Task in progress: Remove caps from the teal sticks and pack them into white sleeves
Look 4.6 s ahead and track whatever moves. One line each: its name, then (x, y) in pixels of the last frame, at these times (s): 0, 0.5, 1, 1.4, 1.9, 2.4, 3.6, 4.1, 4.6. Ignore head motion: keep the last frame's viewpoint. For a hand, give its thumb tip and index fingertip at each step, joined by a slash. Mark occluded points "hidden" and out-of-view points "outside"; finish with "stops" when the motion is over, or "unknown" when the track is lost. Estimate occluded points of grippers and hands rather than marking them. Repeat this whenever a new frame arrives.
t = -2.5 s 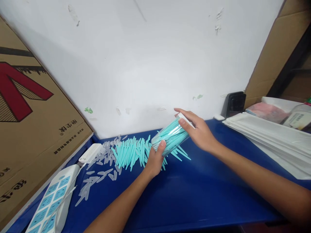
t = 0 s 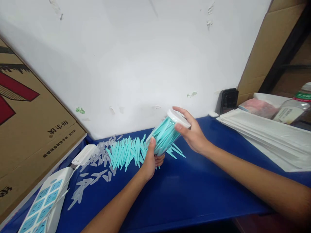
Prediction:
clear jar of teal sticks with white lid: (167, 133) (194, 113) (191, 113) stops
teal stick: hidden hidden hidden (175, 146) (173, 140) (165, 137) (167, 142) (178, 134) (175, 135)
clear plastic cap: hidden hidden hidden hidden hidden (152, 141) (157, 147) (171, 133) (170, 134)
left hand: (153, 138)/(160, 156) (157, 135)/(168, 146) (157, 141)/(164, 142) (154, 134)/(155, 136) (153, 138)/(155, 143) (151, 143)/(153, 151) (155, 148)/(150, 157) (148, 144)/(151, 142) (152, 143)/(154, 149)
right hand: (175, 124)/(173, 108) (184, 110)/(198, 99) (187, 118)/(194, 108) (184, 117)/(190, 113) (178, 141)/(181, 144) (170, 137)/(167, 139) (170, 144)/(164, 143) (180, 133)/(179, 135) (175, 149)/(179, 150)

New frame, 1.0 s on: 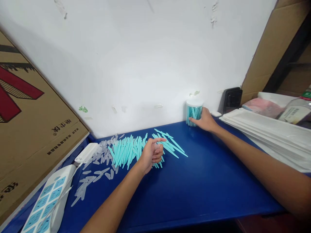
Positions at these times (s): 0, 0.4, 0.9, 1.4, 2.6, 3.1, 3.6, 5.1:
teal stick: hidden (177, 145) (175, 139) (168, 135) (170, 141) (181, 133) (177, 134) (177, 134)
teal stick: (179, 150) (179, 150) (179, 150) (179, 150) (179, 150) (179, 150) (175, 146) (176, 132)
clear plastic cap: hidden hidden hidden (154, 140) (160, 146) (173, 133) (172, 133) hidden
left hand: (159, 139)/(166, 141) (157, 133)/(157, 134) (155, 137)/(158, 142) (154, 141)/(155, 149) (157, 147)/(152, 155) (150, 142)/(153, 141) (154, 142)/(156, 148) (154, 142)/(155, 142)
right hand: (189, 118)/(197, 108) (186, 116)/(193, 112) (180, 140)/(183, 143) (172, 136)/(169, 138) (173, 142)/(167, 142) (182, 132)/(181, 134) (177, 148)/(181, 149) (179, 130)/(180, 135)

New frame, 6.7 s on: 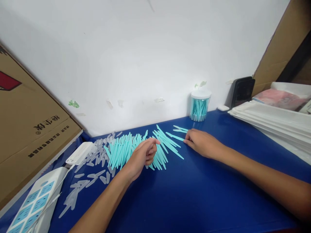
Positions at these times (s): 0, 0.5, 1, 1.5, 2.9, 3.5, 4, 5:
teal stick: (177, 137) (173, 123) (171, 134) (173, 130) (164, 144) (184, 132) hidden hidden
left hand: (155, 139)/(160, 145) (153, 138)/(157, 145) (153, 140)/(154, 134) (151, 136)/(151, 145) (152, 135)/(151, 144) (152, 153)/(151, 134) (169, 153)/(168, 144) (160, 141)/(161, 141)
right hand: (186, 140)/(188, 143) (181, 129)/(184, 132) (178, 132)/(181, 135) (179, 129)/(182, 132) (171, 149)/(178, 150) (189, 134)/(192, 135) (181, 143)/(182, 145) (182, 140)/(184, 139)

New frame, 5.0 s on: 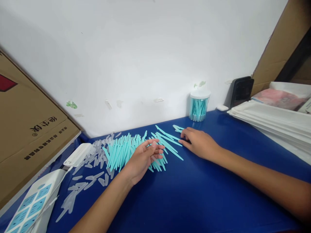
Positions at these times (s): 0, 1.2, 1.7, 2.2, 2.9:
teal stick: (171, 137) (176, 138) (175, 132) (177, 130) (176, 135)
left hand: (159, 143)/(161, 142) (175, 163)/(183, 160) (155, 139)/(154, 137) (150, 137)/(150, 138) (154, 140)/(155, 142)
right hand: (181, 140)/(184, 140) (184, 141)/(186, 142) (182, 132)/(184, 136) (182, 128)/(183, 132) (181, 130)/(182, 135)

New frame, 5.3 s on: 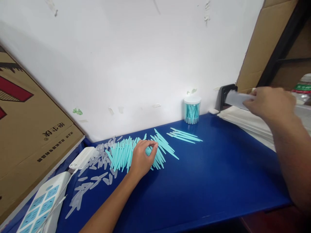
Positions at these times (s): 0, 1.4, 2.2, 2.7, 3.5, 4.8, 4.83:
small bunch of capped teal sticks: (185, 135) (185, 135) (179, 133) (175, 136) hidden hidden hidden
white padded sleeve: (245, 101) (147, 152) (139, 151) (142, 151) (148, 155) (190, 110) (190, 110)
left hand: (157, 145)/(159, 146) (159, 152)/(157, 134) (150, 148)/(150, 135) (153, 149)/(151, 136) (167, 152)/(161, 142) (171, 139)/(163, 128) (169, 140)/(163, 130)
right hand: (242, 99)/(250, 98) (175, 137)/(177, 133) (184, 135)/(185, 137) (179, 140)/(187, 141) (168, 153)/(170, 147) (190, 115)/(189, 110) (191, 114)/(190, 110)

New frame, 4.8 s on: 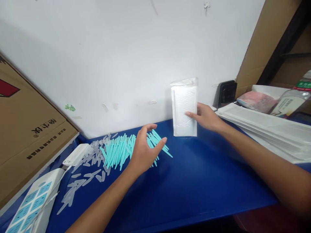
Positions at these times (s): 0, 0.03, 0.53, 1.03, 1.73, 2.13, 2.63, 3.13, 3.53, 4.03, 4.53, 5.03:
pile of clear plastic caps: (88, 167) (88, 167) (88, 167) (94, 164) (95, 165) (95, 164) (96, 164) stops
left hand: (163, 137)/(155, 126) (161, 139)/(156, 129) (127, 139)/(125, 138) (100, 142)/(93, 147) (98, 145)/(95, 139) (100, 145)/(101, 140) (104, 150)/(102, 144) (103, 143)/(100, 139) (103, 153)/(98, 147) (105, 169)/(95, 154) (94, 166)/(83, 158) (109, 163)/(102, 153)
right hand: (185, 112)/(184, 108) (185, 112)/(185, 108) (186, 111)/(188, 114) (162, 141)/(166, 138) (167, 135)/(166, 139) (167, 135)/(166, 141) (167, 136)/(167, 142) (167, 135)/(167, 141) (167, 136)/(167, 142) (167, 136)/(167, 142) (167, 136)/(167, 143) (165, 138)/(165, 142)

